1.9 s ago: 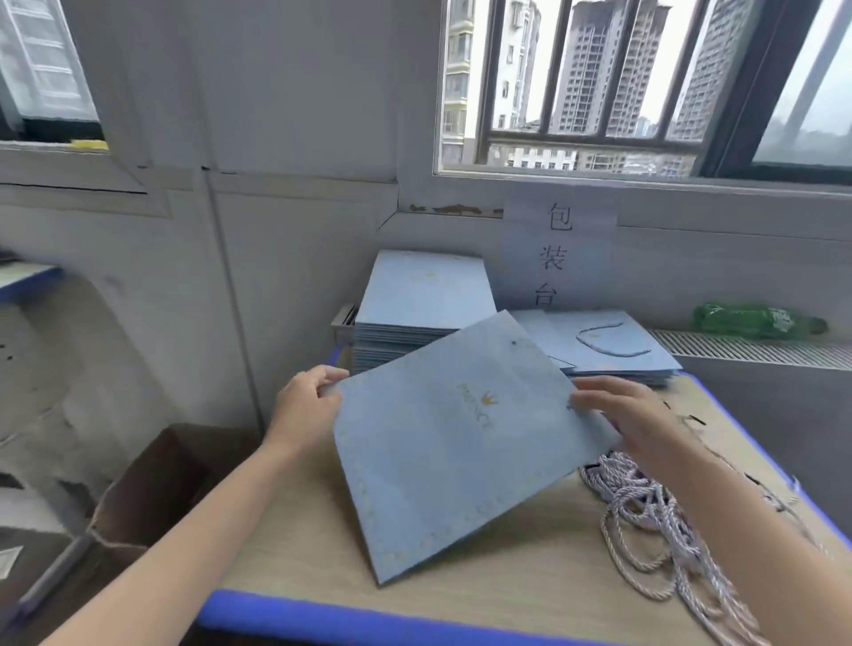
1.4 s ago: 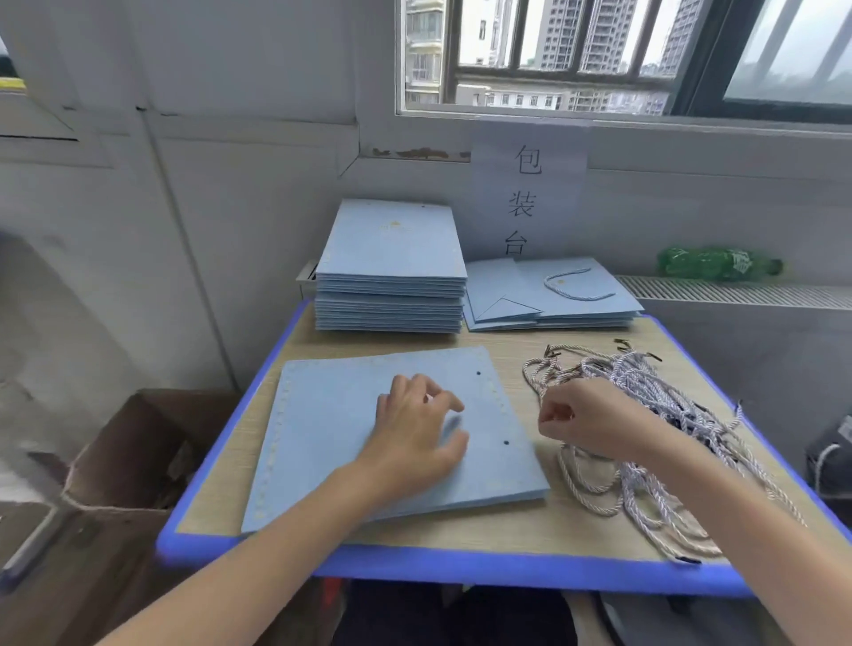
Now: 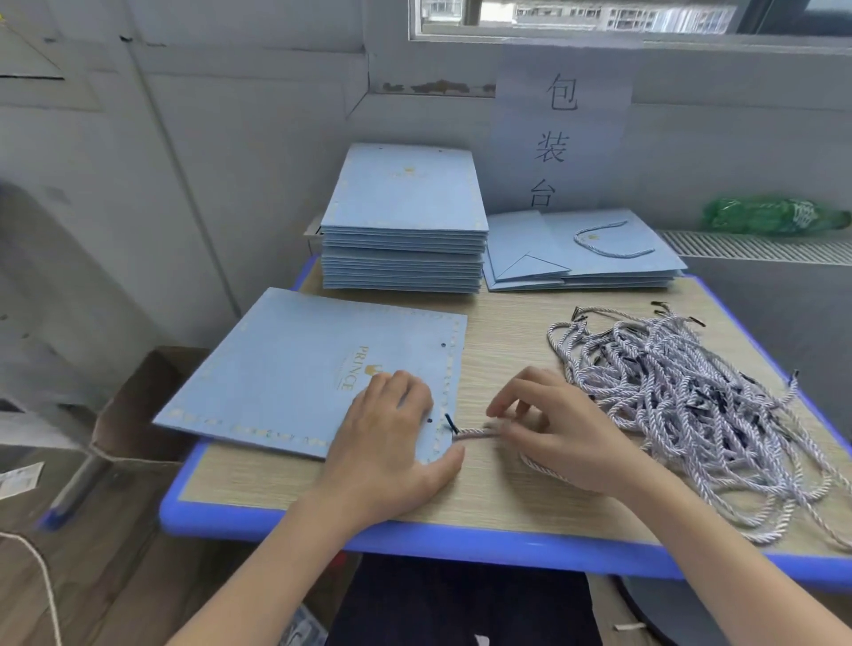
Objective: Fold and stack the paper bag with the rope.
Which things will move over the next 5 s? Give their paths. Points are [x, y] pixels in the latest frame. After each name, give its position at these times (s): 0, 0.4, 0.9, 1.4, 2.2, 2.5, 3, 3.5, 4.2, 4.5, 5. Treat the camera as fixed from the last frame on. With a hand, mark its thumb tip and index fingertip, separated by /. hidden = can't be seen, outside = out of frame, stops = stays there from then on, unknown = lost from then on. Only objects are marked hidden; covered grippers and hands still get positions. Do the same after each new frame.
light blue paper bag: [326, 373] [341, 365] [340, 361] [338, 359] [320, 358] [323, 357] [310, 353] [317, 358] [311, 384] stops
silver twisted rope handle: [513, 442] [488, 422] [450, 413] [443, 411] [427, 389] [411, 387] [426, 405] [429, 403] [407, 379] [402, 388] [403, 397]
left hand: [465, 445]/[432, 411] [455, 455]/[433, 392] [449, 447]/[431, 394] [446, 444]/[426, 381] [402, 404]/[394, 417] [384, 392]/[393, 407] [408, 425]/[404, 377] [401, 383]/[409, 350] [438, 434]/[422, 383] [433, 426]/[416, 397] [431, 423]/[413, 399]
right hand: [491, 421]/[484, 418] [458, 422]/[459, 419] [419, 402]/[417, 413] [423, 414]/[408, 416] [436, 382]/[429, 392] [401, 394]/[411, 422] [463, 397]/[463, 399] [502, 406]/[500, 407] [442, 343]/[436, 342] [430, 366]/[428, 369] [425, 372]/[427, 368]

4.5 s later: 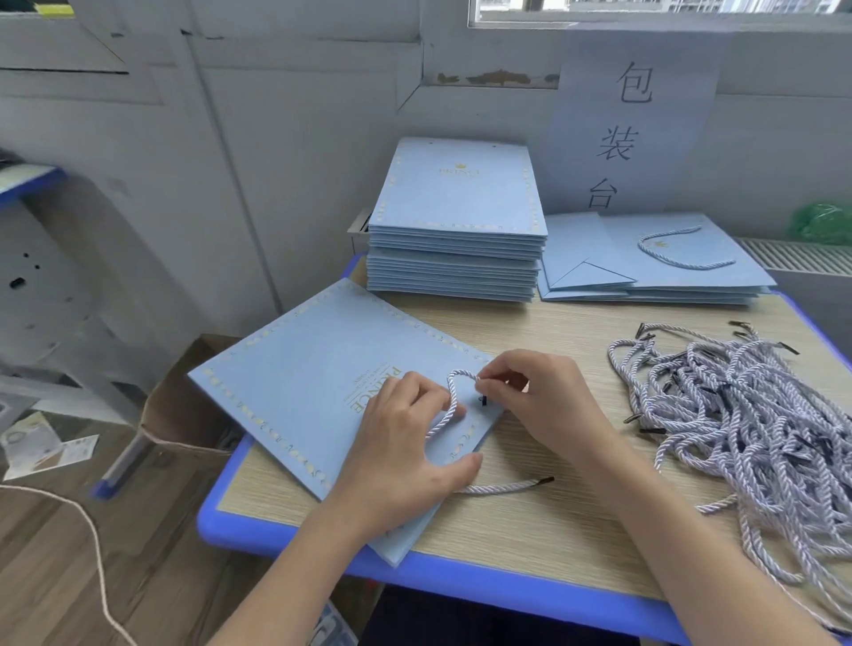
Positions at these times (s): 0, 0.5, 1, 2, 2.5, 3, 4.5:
light blue paper bag: [350, 397] [348, 399] [351, 399] [362, 381] [357, 369] [381, 311] [387, 397]
silver twisted rope handle: [449, 406] [449, 415] [410, 392] [464, 391] [458, 381] [583, 439] [528, 511]
left hand: [483, 454]/[462, 417] [481, 451]/[460, 419] [451, 403]/[446, 407] [485, 407]/[478, 376] [418, 439]/[403, 437] [497, 337]/[495, 327] [523, 486]/[499, 398]
right hand: [478, 383]/[476, 386] [472, 389]/[475, 385] [514, 366]/[508, 372] [530, 370]/[540, 377] [498, 440]/[455, 420] [556, 222]/[557, 237] [606, 407]/[606, 403]

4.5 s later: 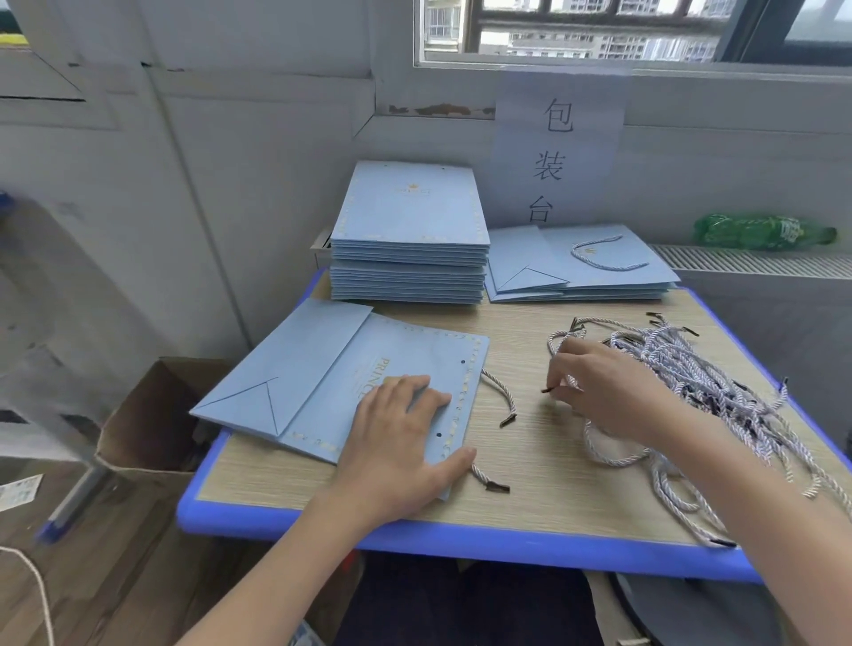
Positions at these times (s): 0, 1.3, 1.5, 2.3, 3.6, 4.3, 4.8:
light blue paper bag: [353, 386] [349, 388] [347, 389] [336, 383] [325, 379] stops
silver twisted rope handle: [572, 384] [460, 417] [453, 422] [478, 387] [479, 386] [434, 365] [426, 353]
left hand: [473, 449]/[453, 384] [463, 451]/[437, 407] [460, 438]/[435, 406] [431, 407]/[422, 389] [428, 423]/[426, 406] [387, 386]/[373, 398] [440, 389]/[412, 376]
right hand: [545, 386]/[545, 383] [443, 425]/[426, 430] [442, 414]/[426, 421] [431, 419]/[431, 430] [551, 371]/[543, 362] [498, 342]/[497, 345] [467, 373]/[463, 369]

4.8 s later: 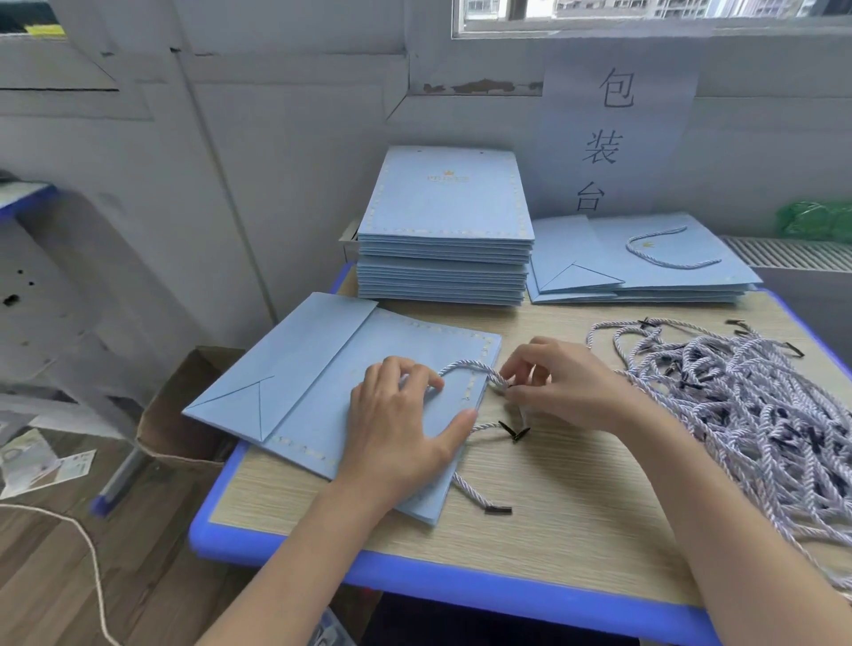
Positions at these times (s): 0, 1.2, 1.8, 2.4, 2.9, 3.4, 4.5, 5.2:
light blue paper bag: [351, 393] [371, 405] [350, 395] [323, 392] [427, 331] [532, 317] [559, 274] [557, 280]
silver twisted rope handle: [473, 494] [473, 494] [473, 494] [473, 494] [558, 354] [666, 108] [676, 235] [656, 275]
silver twisted rope handle: [459, 365] [455, 366] [435, 367] [436, 389] [535, 200] [520, 147] [417, 216] [441, 245]
left hand: [474, 411]/[442, 389] [485, 436]/[463, 422] [455, 395]/[434, 395] [453, 400]/[433, 392] [507, 243]/[490, 249] [552, 105]/[550, 137] [406, 222]/[397, 233] [428, 265]/[426, 272]
right hand: [504, 388]/[500, 384] [514, 372]/[489, 383] [481, 374]/[490, 377] [466, 385]/[480, 391] [476, 259]/[472, 267] [541, 115]/[553, 141] [663, 264]/[666, 284] [644, 284]/[641, 324]

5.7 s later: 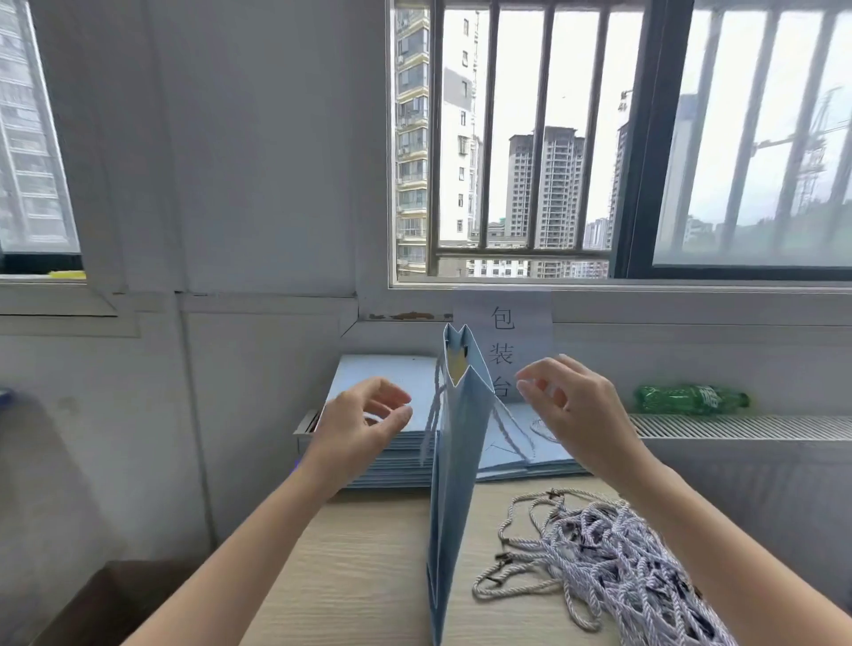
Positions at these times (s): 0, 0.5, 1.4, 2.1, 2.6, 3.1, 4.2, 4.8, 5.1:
light blue paper bag: [457, 466] [467, 465] [432, 640] outside outside [434, 644] [568, 426] [527, 430] [525, 433]
silver twisted rope handle: [429, 433] [418, 454] [426, 625] [426, 625] [426, 625] [426, 625] [593, 411] [534, 432] [536, 435]
left hand: [411, 405]/[409, 404] [425, 399]/[432, 393] [363, 521]/[356, 511] [392, 540]/[395, 490] [420, 505]/[410, 516] [445, 528]/[441, 485] [540, 409]/[551, 400] [512, 462]/[512, 452] [502, 469]/[507, 466]
right hand: [521, 381]/[518, 380] [477, 387]/[496, 408] [487, 510]/[489, 503] [398, 532]/[386, 492] [457, 497]/[449, 498] [451, 535]/[449, 492] [632, 347]/[643, 349] [586, 430]/[600, 427] [604, 476]/[593, 456]

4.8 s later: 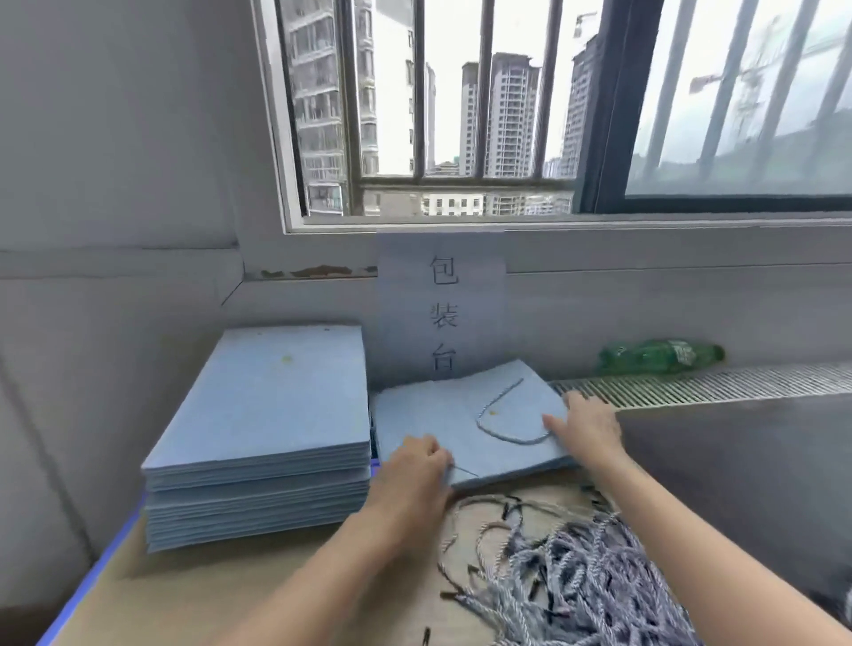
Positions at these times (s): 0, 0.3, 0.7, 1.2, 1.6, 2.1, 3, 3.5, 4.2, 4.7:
light blue paper bag: [270, 393] [270, 393] [270, 393] [270, 392] [259, 413] outside outside outside outside outside
left hand: [452, 473]/[453, 456] [440, 481]/[447, 475] [342, 401]/[342, 400] [178, 429]/[159, 455] [133, 480]/[153, 464] outside/[142, 600] outside outside outside outside
right hand: [547, 414]/[564, 407] [569, 470]/[556, 447] [439, 390]/[428, 393] [358, 402]/[374, 426] [334, 453]/[367, 396] outside [366, 636]/[398, 609] outside outside outside

